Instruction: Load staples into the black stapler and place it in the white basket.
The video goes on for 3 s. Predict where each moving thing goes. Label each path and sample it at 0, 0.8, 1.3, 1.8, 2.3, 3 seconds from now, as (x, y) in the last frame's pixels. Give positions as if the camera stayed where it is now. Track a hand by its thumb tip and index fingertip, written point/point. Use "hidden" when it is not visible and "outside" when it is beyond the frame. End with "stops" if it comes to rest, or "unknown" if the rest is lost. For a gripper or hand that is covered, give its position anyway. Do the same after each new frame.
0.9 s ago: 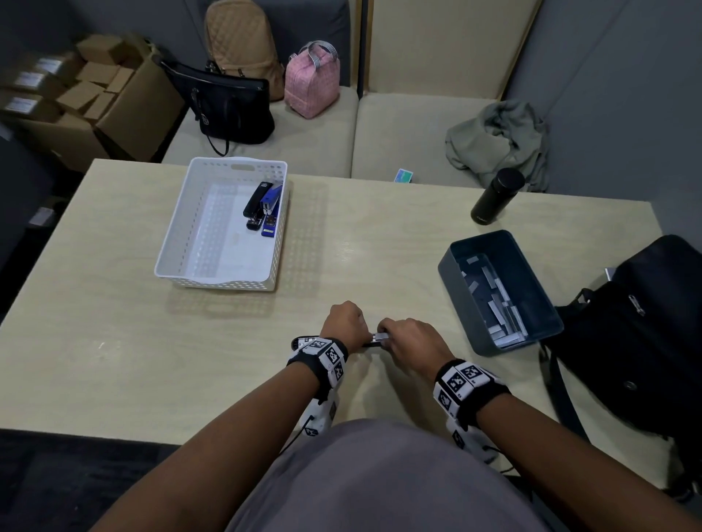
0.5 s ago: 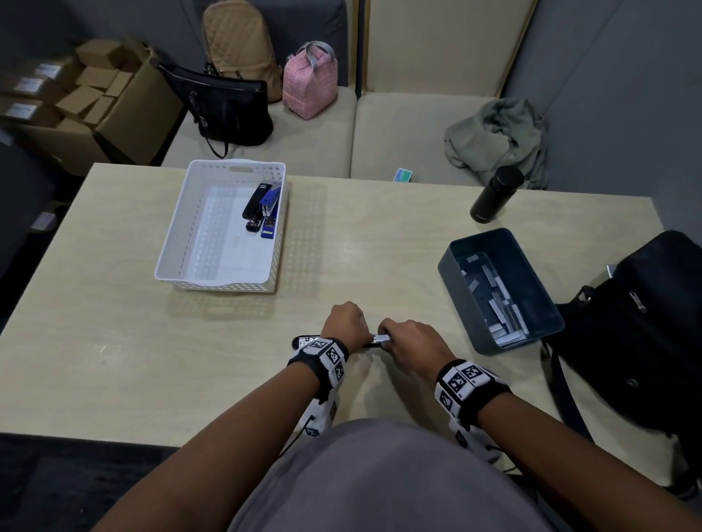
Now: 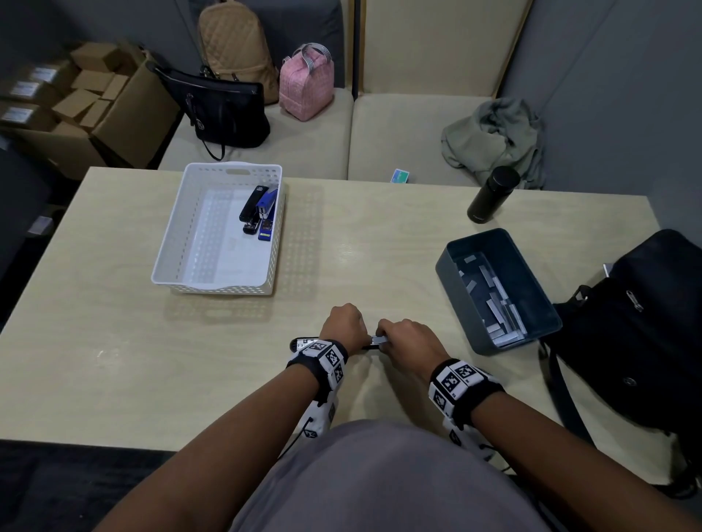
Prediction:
black stapler with orange tip: (370, 343) (363, 344) (378, 329) (394, 331) (311, 216) (225, 205)
left hand: (358, 328)/(359, 338) (345, 360)/(343, 327) (355, 329)/(345, 312) (378, 326)/(385, 313) (307, 207)/(330, 224) (225, 193)/(221, 217)
right hand: (388, 341)/(385, 334) (398, 344)/(400, 335) (407, 340)/(396, 312) (398, 350)/(393, 316) (298, 251)/(299, 236) (298, 267)/(304, 249)

